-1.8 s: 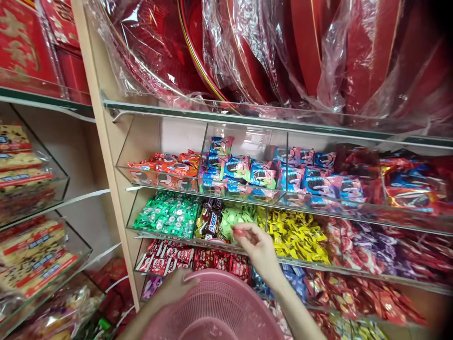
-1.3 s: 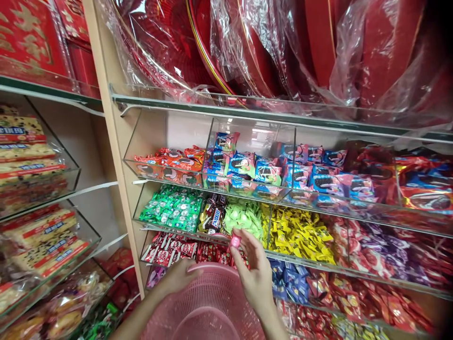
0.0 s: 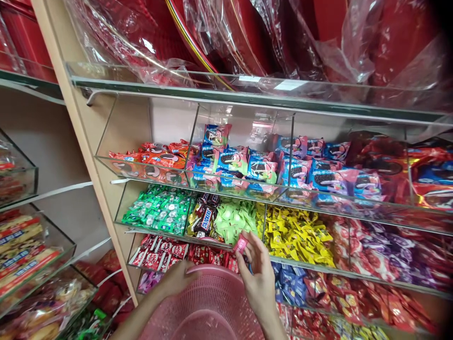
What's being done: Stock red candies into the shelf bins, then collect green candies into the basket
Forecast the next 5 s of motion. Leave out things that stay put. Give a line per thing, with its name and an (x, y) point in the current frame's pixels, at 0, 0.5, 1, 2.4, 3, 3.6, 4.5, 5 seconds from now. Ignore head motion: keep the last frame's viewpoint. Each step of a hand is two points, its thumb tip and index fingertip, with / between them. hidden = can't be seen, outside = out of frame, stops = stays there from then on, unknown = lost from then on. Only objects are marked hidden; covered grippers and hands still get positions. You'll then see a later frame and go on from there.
pink plastic basket: (205, 310) (204, 309) (205, 311) (208, 307) (209, 304) stops
right hand: (240, 256)/(249, 235) (240, 252)/(250, 232) (244, 256)/(255, 233) (250, 218)/(239, 204) (238, 215)/(238, 211) (238, 207)/(232, 197) (248, 211)/(229, 197) (249, 214)/(232, 204)

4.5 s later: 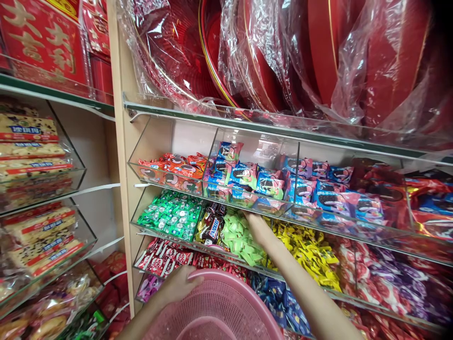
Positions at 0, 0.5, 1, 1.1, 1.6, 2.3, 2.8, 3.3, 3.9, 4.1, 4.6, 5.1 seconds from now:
pink plastic basket: (212, 313) (212, 314) (211, 315) (210, 317) (210, 320) (210, 320) (207, 323) (210, 325) (209, 323) (208, 322) (209, 319) (209, 316)
right hand: (255, 224)/(237, 208) (256, 226)/(240, 215) (258, 233)/(243, 222) (255, 231)/(244, 222) (245, 231)/(245, 227) (242, 204)/(240, 204) (247, 205)/(246, 201) (247, 206)/(249, 209) (248, 211)/(251, 211) (242, 212)/(246, 211) (247, 209)/(249, 213) (235, 211)/(239, 214)

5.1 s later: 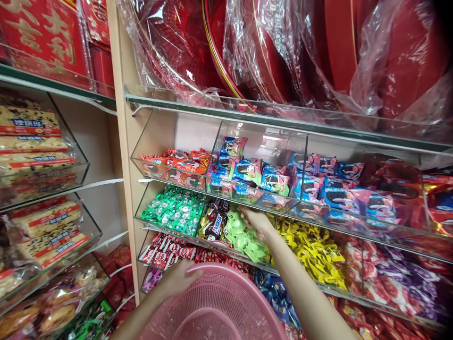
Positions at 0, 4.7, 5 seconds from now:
pink plastic basket: (212, 309) (216, 320) (216, 319)
left hand: (201, 270)/(192, 278) (214, 273)/(203, 280) (209, 273)/(203, 279)
right hand: (239, 207)/(242, 210) outside (260, 257)/(257, 252)

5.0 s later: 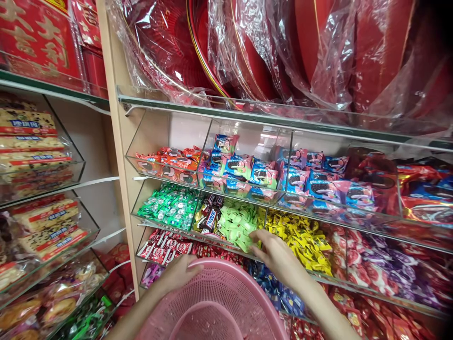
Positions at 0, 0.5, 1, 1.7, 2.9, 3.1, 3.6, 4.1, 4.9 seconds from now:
pink plastic basket: (210, 306) (208, 303) (210, 303) (211, 303) (209, 301) (208, 303) (209, 307) (200, 313) outside
small bunch of light green candies: hidden hidden hidden hidden (244, 215) (243, 220) (235, 280) outside outside
left hand: (203, 265)/(198, 271) (199, 266)/(194, 272) (201, 265)/(196, 271) (203, 264)/(197, 271) (202, 264)/(195, 271) (201, 264)/(195, 272) (202, 264)/(196, 271) (202, 254)/(190, 260) (181, 251)/(170, 255)
right hand: (249, 246)/(247, 243) (243, 240)/(248, 240) (251, 242)/(247, 237) (248, 233)/(248, 231) (245, 205)/(243, 208) (243, 209)/(240, 210) outside outside outside

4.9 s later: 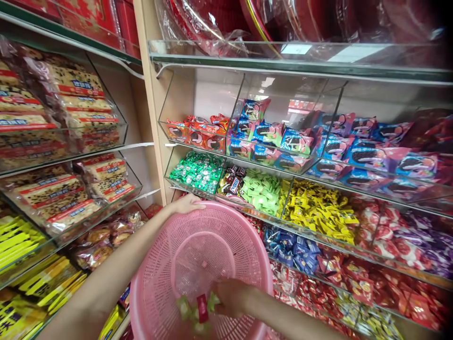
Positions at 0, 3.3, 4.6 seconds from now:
pink plastic basket: (202, 274) (215, 278) (222, 284)
handful of light green candies: (188, 312) (188, 312) (234, 278)
left hand: (207, 208)/(198, 211) (180, 234)/(179, 222) (228, 236)/(223, 239)
right hand: (219, 313)/(218, 301) (249, 239)/(239, 229) (244, 277)/(242, 272)

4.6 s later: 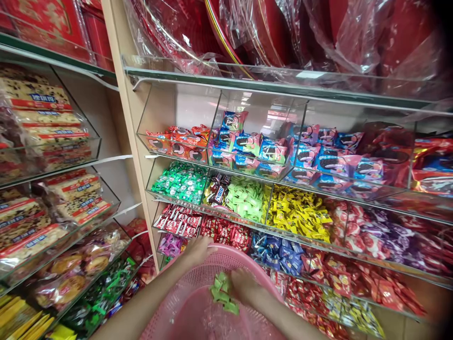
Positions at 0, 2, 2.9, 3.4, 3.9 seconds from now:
pink plastic basket: (211, 302) hidden (214, 268) (214, 267) hidden
handful of light green candies: (224, 294) (210, 269) stops
right hand: (234, 290)/(231, 286) (244, 209)/(231, 206) (235, 204)/(236, 200) (243, 192)/(246, 194) (241, 197)/(242, 195)

